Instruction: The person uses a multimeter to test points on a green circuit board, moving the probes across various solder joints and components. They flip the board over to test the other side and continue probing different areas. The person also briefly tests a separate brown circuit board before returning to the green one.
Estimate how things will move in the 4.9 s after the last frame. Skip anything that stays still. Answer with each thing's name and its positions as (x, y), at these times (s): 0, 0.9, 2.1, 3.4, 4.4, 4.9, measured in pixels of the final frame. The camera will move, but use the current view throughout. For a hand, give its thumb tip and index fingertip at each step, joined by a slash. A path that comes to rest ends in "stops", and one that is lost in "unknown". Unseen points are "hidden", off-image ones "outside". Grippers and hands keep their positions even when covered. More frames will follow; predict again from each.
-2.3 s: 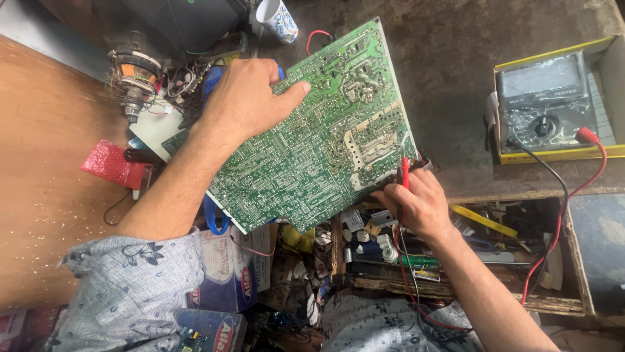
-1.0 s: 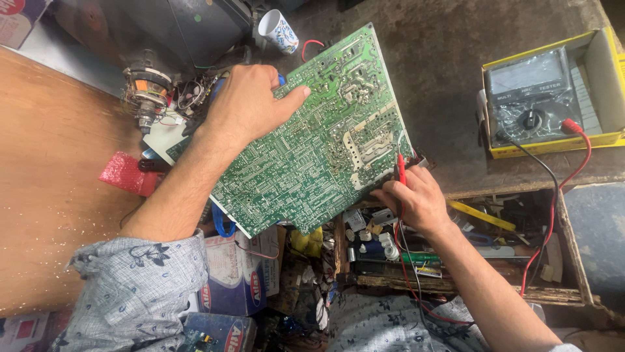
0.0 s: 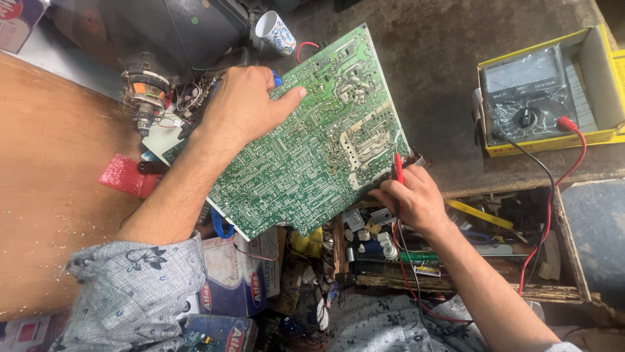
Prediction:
green circuit board: (303, 142) (322, 127) (390, 146) (418, 180) (429, 195) (473, 206)
red multimeter probe: (398, 169) (413, 169) (565, 175) outside outside outside
black multimeter probe: (394, 171) (407, 172) (546, 188) outside outside (600, 286)
left hand: (300, 93)/(269, 94) (310, 113)/(286, 106) (373, 114)/(355, 113) (380, 127)/(361, 141) (402, 147)/(374, 155) (472, 144)/(439, 153)
right hand: (374, 194)/(386, 189) (382, 195)/(397, 188) (496, 189)/(518, 178) outside (598, 275)/(608, 288) outside

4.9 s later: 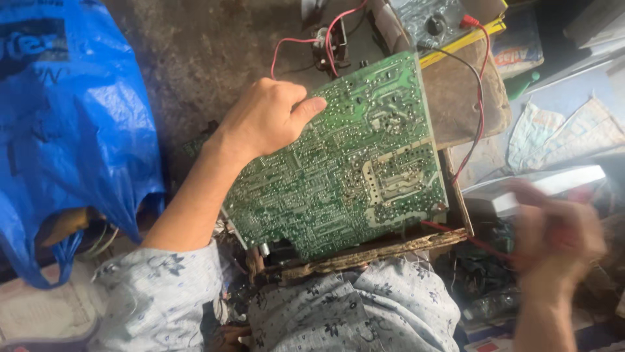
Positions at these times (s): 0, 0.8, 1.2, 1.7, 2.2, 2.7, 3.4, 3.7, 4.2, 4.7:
red multimeter probe: (557, 235) (413, 250) (469, 198) (403, 153) (403, 153) (402, 152) (395, 152) stops
black multimeter probe: (423, 212) (388, 230) (299, 161) (308, 131) (315, 133) (319, 132) (319, 129) (319, 129) (313, 124) (308, 124)
left hand: (324, 101)/(294, 113) (402, 255)/(406, 231) (316, 161)/(310, 155) (327, 121)/(303, 107) (338, 125)/(321, 123) (340, 122)/(323, 122) (342, 121)/(327, 120) (342, 120)/(327, 119) (338, 120)/(327, 110) (335, 121)/(324, 112)
right hand: (525, 198)/(533, 203) (390, 286)/(391, 193) (483, 189)/(443, 168) (388, 136)/(397, 135) (386, 138)/(394, 136) (385, 137)/(392, 133) (379, 139)/(383, 134) (378, 141)/(382, 135) (376, 142)/(380, 136) (380, 140)/(385, 137)

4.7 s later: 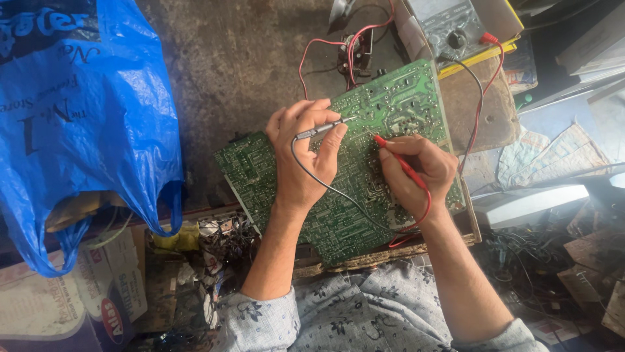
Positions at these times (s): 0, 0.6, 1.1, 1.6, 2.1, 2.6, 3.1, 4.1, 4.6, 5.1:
green circuit board: (348, 164) (348, 164) (348, 164) (348, 164) (348, 164) (348, 164) (348, 164) (348, 165) (338, 160) (336, 154)
red multimeter probe: (400, 161) (402, 161) (402, 160) (398, 161) (399, 161) (400, 160) (396, 160) (485, 166) (476, 206) (447, 214)
black multimeter probe: (318, 129) (324, 132) (327, 135) (328, 136) (325, 138) (327, 137) (326, 137) (305, 163) (277, 234) (266, 226)
left hand: (345, 128)/(335, 119) (348, 129)/(340, 120) (350, 130)/(343, 121) (350, 129)/(342, 120) (348, 129)/(341, 120) (349, 130)/(342, 121) (348, 129)/(341, 120) (323, 149)/(308, 141) (291, 224)/(282, 221) (283, 217)/(273, 213)
right hand: (385, 149)/(391, 146) (388, 148)/(394, 146) (388, 147)/(395, 146) (382, 151)/(386, 147) (383, 148)/(389, 145) (385, 146)/(392, 144) (381, 149)/(385, 146) (471, 154)/(467, 143) (467, 195)/(465, 179) (441, 206)/(444, 190)

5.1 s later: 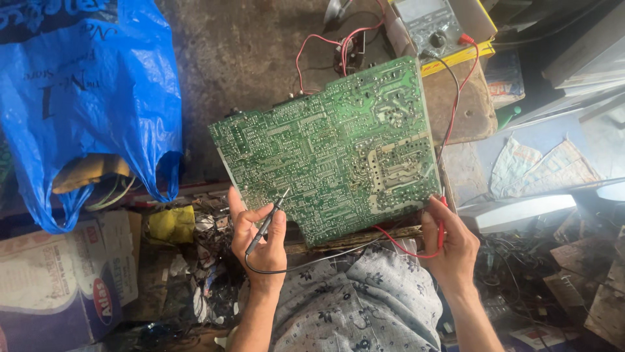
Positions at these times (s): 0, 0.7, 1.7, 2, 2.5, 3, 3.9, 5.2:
green circuit board: (334, 154) (337, 178) (340, 183) (340, 183) (338, 178) (340, 176) (343, 174) (336, 177)
red multimeter probe: (441, 223) (400, 176) (394, 173) (389, 171) (396, 173) (390, 163) (388, 160) (394, 155)
black multimeter probe: (265, 225) (268, 249) (278, 262) (278, 261) (275, 251) (282, 245) (286, 241) (276, 243)
left hand: (281, 217)/(273, 213) (287, 237)/(279, 235) (296, 252)/(289, 248) (296, 251)/(289, 249) (294, 239)/(287, 238) (298, 233)/(292, 233) (303, 230)/(296, 231) (293, 231)/(287, 232)
right hand: (435, 215)/(439, 199) (392, 169)/(398, 162) (384, 163)/(390, 153) (379, 164)/(385, 153) (387, 163)/(392, 158) (379, 155)/(387, 147) (377, 153)/(384, 145) (388, 146)/(394, 141)

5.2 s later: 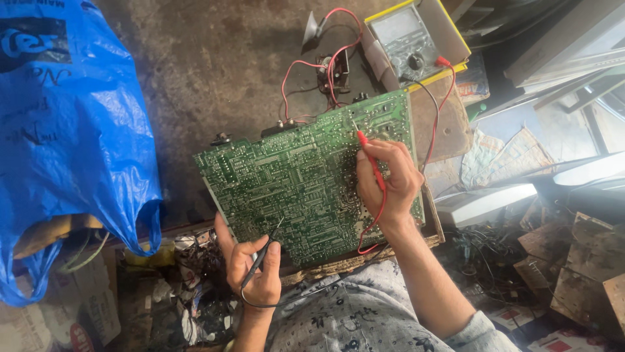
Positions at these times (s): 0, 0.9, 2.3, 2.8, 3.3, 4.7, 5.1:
red multimeter probe: (371, 160) (381, 199) (367, 164) (368, 167) stops
black multimeter probe: (259, 257) (279, 203) (311, 174) (317, 178) stops
left hand: (276, 244)/(269, 245) (292, 188)/(280, 188) (327, 157)/(319, 159) (331, 163)/(324, 165) stops
right hand: (365, 151)/(370, 146) (373, 194)/(374, 182) (357, 154)/(362, 149) (358, 158)/(362, 153) stops

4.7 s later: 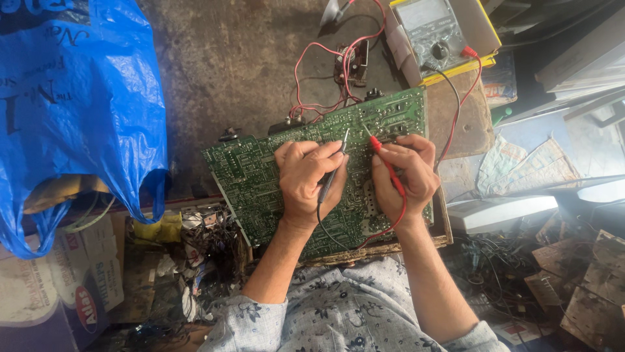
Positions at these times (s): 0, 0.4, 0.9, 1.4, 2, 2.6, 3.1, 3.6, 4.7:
red multimeter probe: (387, 165) (385, 166) (394, 174) (393, 178) (394, 179) (384, 173) (384, 171) (381, 171) (390, 177)
left hand: (347, 158)/(339, 159) (347, 157)/(341, 157) (347, 162)/(339, 163) (346, 166)/(337, 168) (347, 167)/(338, 169) (348, 168)/(338, 170) (349, 169)/(340, 172) (349, 169)/(339, 172) (346, 159)/(337, 159)
right hand: (379, 154)/(382, 151) (376, 156)/(379, 151) (384, 163)/(388, 165) (383, 169)/(387, 169) (384, 169)/(388, 170) (372, 162)/(377, 160) (371, 162)/(376, 158) (371, 163)/(374, 158) (379, 168)/(383, 166)

